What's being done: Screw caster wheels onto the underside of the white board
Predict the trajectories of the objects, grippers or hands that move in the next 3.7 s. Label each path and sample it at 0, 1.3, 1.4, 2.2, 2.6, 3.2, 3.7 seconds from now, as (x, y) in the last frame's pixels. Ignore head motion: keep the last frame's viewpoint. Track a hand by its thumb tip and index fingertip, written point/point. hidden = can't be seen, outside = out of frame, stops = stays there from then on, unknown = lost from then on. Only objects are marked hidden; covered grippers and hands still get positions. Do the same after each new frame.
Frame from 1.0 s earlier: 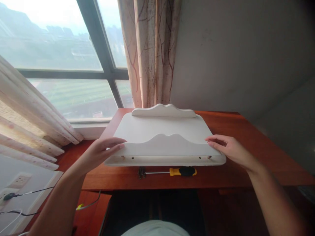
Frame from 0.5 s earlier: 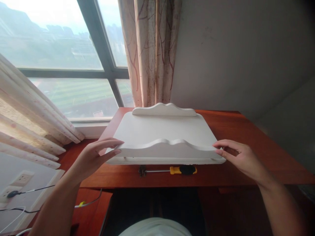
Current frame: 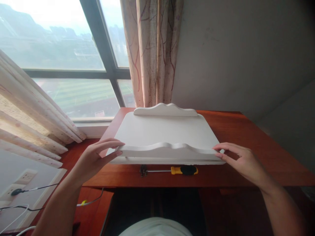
white board with caster wheels: (165, 132) (165, 133) (165, 132) (164, 126) stops
white wavy-edged rail: (169, 152) (169, 153) (168, 152) (165, 142) stops
left hand: (122, 152)/(123, 146) (123, 155)/(125, 150) (123, 154)/(125, 149) (125, 143)/(126, 139) (125, 143)/(126, 138) (124, 144)/(126, 139) (118, 144)/(119, 137)
right hand: (216, 153)/(213, 150) (216, 156)/(210, 150) (214, 156)/(209, 150) (206, 143)/(202, 138) (206, 143)/(202, 138) (206, 143)/(203, 139) (214, 150)/(209, 142)

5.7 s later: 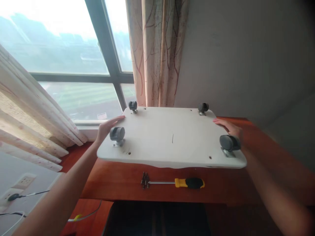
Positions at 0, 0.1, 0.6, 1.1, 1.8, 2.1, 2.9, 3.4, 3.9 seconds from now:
yellow and black screwdriver: (183, 183) (183, 183) (183, 183) (183, 183) (183, 183) (183, 183) (188, 183) (189, 183) (190, 183)
right hand: (220, 128)/(215, 124) (218, 130)/(212, 124) (214, 133)/(209, 126) (215, 131)/(211, 124) (218, 190)/(210, 184) (196, 186)/(190, 178) (200, 185)/(196, 178) (204, 183)/(198, 178) (205, 183)/(199, 179)

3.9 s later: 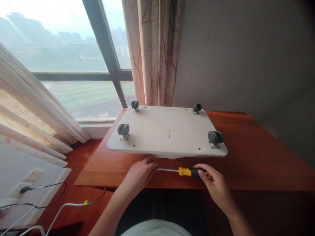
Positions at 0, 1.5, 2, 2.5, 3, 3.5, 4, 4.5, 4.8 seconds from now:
yellow and black screwdriver: (186, 172) (196, 170) (219, 130) (217, 125) (215, 128) (214, 127) (214, 130) stops
small dark screw: hidden (163, 171) (197, 152) (202, 146) (201, 150) stops
left hand: (154, 169)/(157, 169) (162, 170)/(164, 172) (197, 154)/(197, 155) (201, 148)/(201, 148) (174, 147)/(177, 146) (149, 162)/(154, 150) (148, 164)/(154, 149) stops
right hand: (199, 171)/(194, 168) (211, 174)/(208, 161) (209, 108)/(204, 96) (209, 105)/(205, 103) (214, 116)/(208, 109) (211, 113)/(212, 106) (213, 115)/(212, 107) (217, 119)/(216, 106) (222, 120)/(210, 108)

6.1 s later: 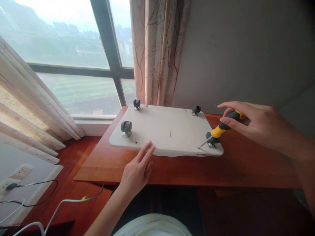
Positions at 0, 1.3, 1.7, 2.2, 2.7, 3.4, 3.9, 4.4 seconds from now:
yellow and black screwdriver: (218, 132) (220, 142) (219, 144) (218, 145) (216, 147) (198, 152) (201, 147) (207, 93)
small dark screw: hidden hidden hidden hidden hidden (169, 169) (175, 162) (191, 113)
left hand: (149, 162)/(155, 146) (142, 169)/(146, 165) (148, 167)/(152, 166) (147, 168)/(156, 166) (161, 165)/(162, 167) (170, 171)/(171, 170) (175, 164)/(175, 163) (188, 116)/(190, 114)
right hand: (222, 119)/(218, 108) (230, 131)/(226, 124) (229, 134)/(225, 126) (228, 135)/(224, 127) (226, 138)/(223, 129) (208, 143)/(205, 135) (209, 138)/(207, 131) (206, 74)/(208, 71)

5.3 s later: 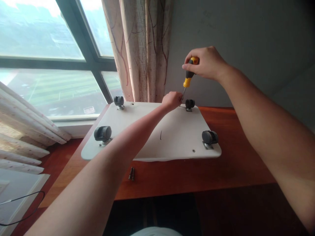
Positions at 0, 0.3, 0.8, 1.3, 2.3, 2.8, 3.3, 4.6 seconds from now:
yellow and black screwdriver: (188, 81) (187, 85) (187, 85) (188, 86) (186, 86) (186, 86) (184, 88) (188, 87)
left hand: (180, 103)/(182, 102) (176, 101)/(180, 100) (157, 127)/(157, 124) (155, 135)/(154, 133) (132, 170)/(136, 160) (138, 178)/(140, 162) (139, 177)/(142, 160) (142, 178)/(141, 161)
right hand: (182, 66)/(186, 64) (181, 73)/(185, 70) (184, 73)/(190, 69) (183, 70)/(189, 69) (183, 74)/(183, 69) (182, 72)/(184, 67) (180, 74)/(181, 68) (185, 72)/(188, 74)

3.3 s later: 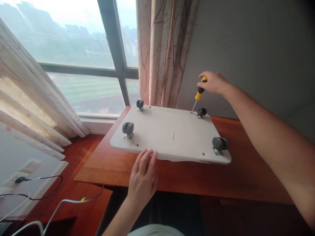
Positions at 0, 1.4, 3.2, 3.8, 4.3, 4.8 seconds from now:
right hand: (196, 84)/(196, 79) (200, 82)/(203, 84) (200, 84)/(202, 84) (200, 84)/(202, 82) (199, 86)/(204, 82) (200, 87)/(200, 79)

